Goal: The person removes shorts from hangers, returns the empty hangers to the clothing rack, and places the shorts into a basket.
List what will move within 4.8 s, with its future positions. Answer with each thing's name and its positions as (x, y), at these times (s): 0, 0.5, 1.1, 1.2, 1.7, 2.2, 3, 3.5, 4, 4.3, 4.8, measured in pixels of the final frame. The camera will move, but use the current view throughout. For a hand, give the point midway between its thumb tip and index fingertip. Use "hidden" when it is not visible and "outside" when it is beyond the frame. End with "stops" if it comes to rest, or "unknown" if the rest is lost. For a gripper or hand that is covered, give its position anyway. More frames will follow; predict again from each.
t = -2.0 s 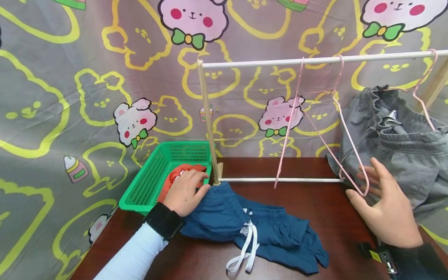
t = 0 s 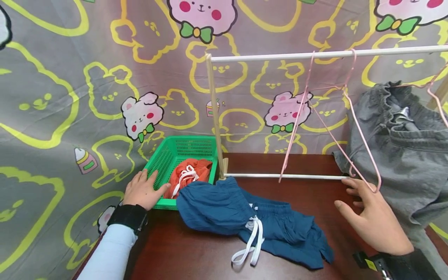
blue shorts with white drawstring: (253, 219) (253, 219) (253, 219) (238, 216) (239, 218) (245, 221) (235, 218) (218, 201) (192, 164) (181, 148) (181, 146)
right hand: (337, 192) (289, 210) (240, 224) (238, 224) (236, 224) (240, 218) (242, 194) (229, 171) (208, 131) (196, 115) (193, 117)

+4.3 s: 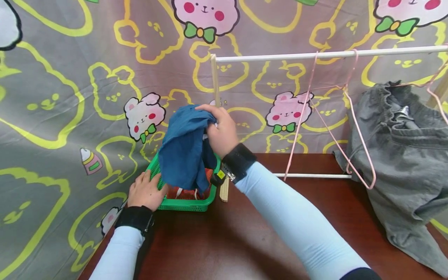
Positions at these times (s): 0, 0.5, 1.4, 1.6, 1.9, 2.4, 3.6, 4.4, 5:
blue shorts with white drawstring: (186, 148) (184, 145) (182, 164) stops
right hand: (202, 115) (197, 116) (198, 148) (198, 150) (200, 151) (208, 162) (281, 181) (313, 185) (317, 183)

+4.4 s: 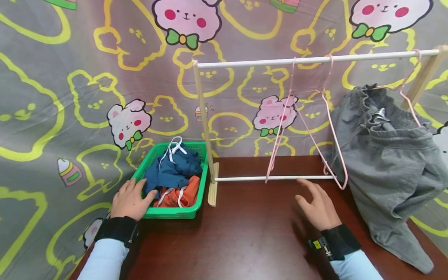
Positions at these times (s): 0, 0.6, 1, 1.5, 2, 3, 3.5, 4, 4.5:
left hand: (148, 185) (155, 169) (180, 144) (201, 118) (206, 107) stops
right hand: (298, 187) (302, 186) (301, 187) (300, 189) (301, 190) (303, 189) (324, 183) (356, 169) (405, 144)

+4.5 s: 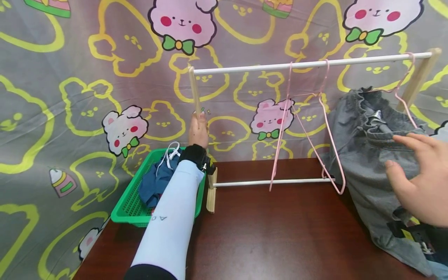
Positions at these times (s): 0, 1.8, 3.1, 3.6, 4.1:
gray drawstring shorts: (374, 162) hidden hidden hidden (370, 202)
pink wire hanger: (398, 96) hidden hidden hidden (362, 147)

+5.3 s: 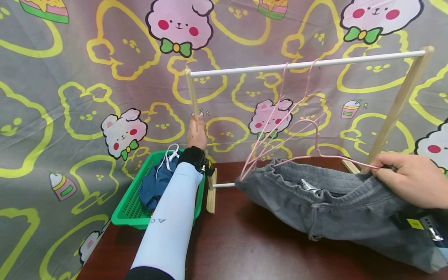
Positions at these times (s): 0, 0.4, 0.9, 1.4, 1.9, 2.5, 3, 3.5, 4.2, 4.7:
gray drawstring shorts: (335, 206) (319, 206) (306, 207) (298, 208) (298, 208) (297, 208) (297, 210) (293, 216) (291, 217) (288, 217)
pink wire hanger: (318, 159) (307, 159) (295, 161) (289, 162) (289, 162) (289, 163) (289, 166) (283, 169) (278, 169) (276, 168)
left hand: (202, 117) (202, 117) (202, 116) (202, 118) (199, 123) (222, 157) (229, 179) (229, 190) (236, 185) (239, 182)
right hand: (373, 172) (357, 171) (340, 172) (329, 173) (330, 173) (330, 174) (331, 176) (329, 180) (324, 182) (322, 182)

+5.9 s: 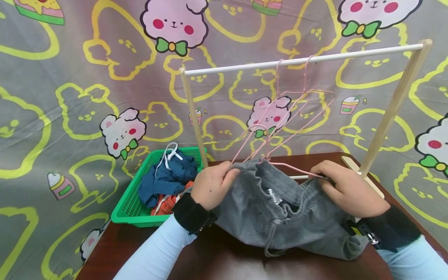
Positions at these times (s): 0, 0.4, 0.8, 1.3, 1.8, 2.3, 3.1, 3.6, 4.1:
gray drawstring shorts: (281, 212) (275, 208) (272, 203) (274, 203) (275, 204) (276, 203) (270, 206) (265, 208) (266, 212)
pink wire hanger: (267, 163) (257, 159) (247, 153) (245, 151) (245, 151) (244, 150) (250, 149) (253, 153) (261, 159)
left hand: (233, 176) (225, 172) (217, 169) (214, 168) (215, 169) (214, 167) (214, 167) (217, 170) (220, 173)
right hand: (315, 178) (321, 175) (333, 172) (345, 173) (337, 173) (339, 170) (323, 181) (325, 176) (338, 170)

